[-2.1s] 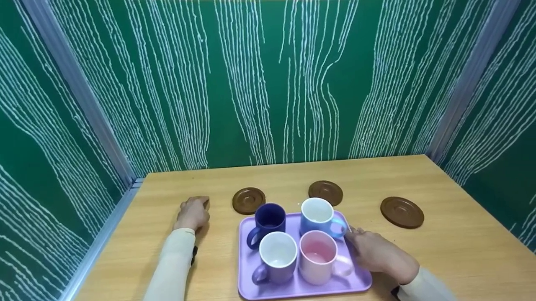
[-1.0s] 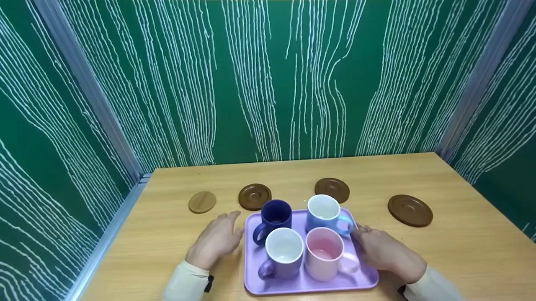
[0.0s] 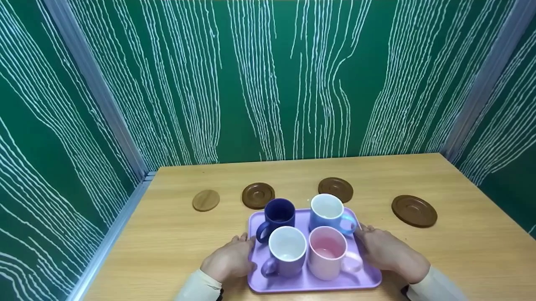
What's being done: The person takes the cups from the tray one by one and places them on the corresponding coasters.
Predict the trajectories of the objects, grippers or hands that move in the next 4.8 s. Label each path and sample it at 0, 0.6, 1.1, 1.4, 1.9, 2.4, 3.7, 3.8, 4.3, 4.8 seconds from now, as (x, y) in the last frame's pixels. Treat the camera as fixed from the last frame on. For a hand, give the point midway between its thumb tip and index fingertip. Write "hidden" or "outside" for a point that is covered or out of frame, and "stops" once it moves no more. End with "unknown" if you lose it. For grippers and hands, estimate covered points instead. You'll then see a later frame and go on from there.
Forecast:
right hand: (365, 237) (367, 240) (367, 241) (367, 239) (393, 208) (408, 206) (412, 211) (413, 212) (411, 210) (407, 205)

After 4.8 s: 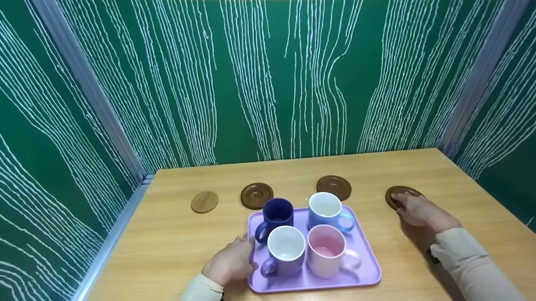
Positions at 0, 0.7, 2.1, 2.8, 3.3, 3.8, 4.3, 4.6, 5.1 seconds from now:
dark brown round coaster: (406, 200) (399, 193) (392, 185) stops
left hand: (266, 250) (266, 249) (266, 249) (266, 250) (265, 249) (266, 248) (264, 244) (247, 222) (245, 223)
right hand: (406, 201) (398, 193) (392, 185) (392, 183) (394, 177) (396, 172) (396, 180) (397, 188) (384, 202)

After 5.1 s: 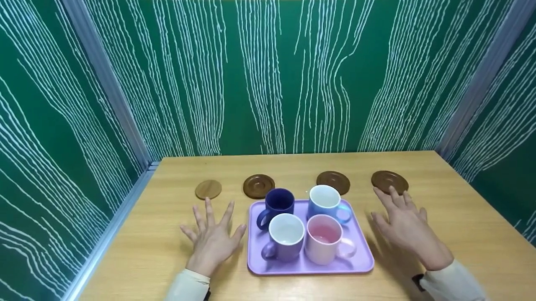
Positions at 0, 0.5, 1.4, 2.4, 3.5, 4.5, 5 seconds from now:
navy blue mug: (280, 206) (280, 206) (280, 206) (279, 206) (279, 206) (261, 179) (241, 164)
left hand: (249, 211) (250, 215) (254, 222) (276, 213) (277, 218) (260, 190) (243, 174)
right hand: (382, 197) (379, 208) (364, 232) stops

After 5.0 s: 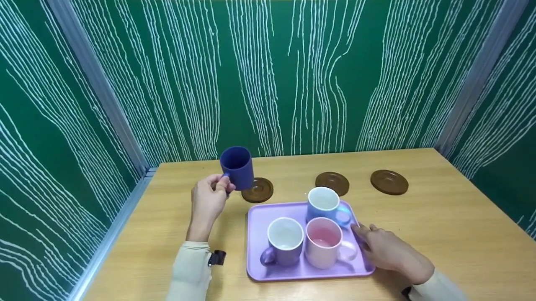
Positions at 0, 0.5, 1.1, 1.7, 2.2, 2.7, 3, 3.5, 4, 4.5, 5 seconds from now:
navy blue mug: (237, 168) (213, 161) (201, 169) (200, 179) stops
left hand: (239, 178) (219, 172) (209, 177) (208, 185) (210, 187) (211, 188) (210, 189) (210, 189) (197, 182) (195, 169) (239, 184)

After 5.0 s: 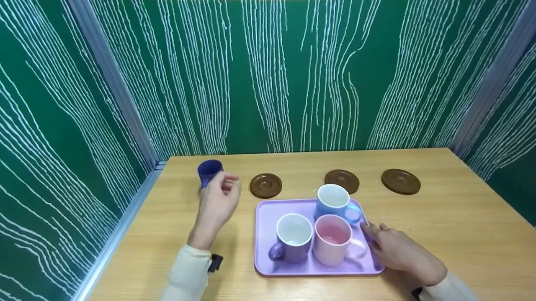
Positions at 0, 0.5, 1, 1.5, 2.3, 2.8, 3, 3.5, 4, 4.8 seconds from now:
purple mug with white interior: (295, 237) (295, 237) (295, 237) (295, 237) (294, 237) (294, 237) (295, 235) (294, 226) (285, 197) (274, 171)
left hand: (249, 179) (278, 218) (290, 244) (291, 250) (291, 253) (290, 250) (290, 245) (289, 235) (283, 207) (279, 182)

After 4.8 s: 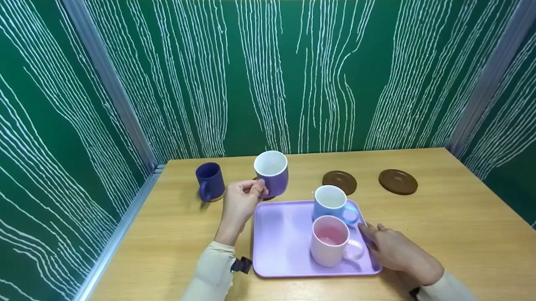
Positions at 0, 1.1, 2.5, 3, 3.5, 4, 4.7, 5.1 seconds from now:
purple mug with white interior: (271, 173) (261, 160) (263, 172) stops
left hand: (276, 184) (272, 169) (275, 179) (276, 180) (278, 179) (278, 179) (247, 171) (254, 166)

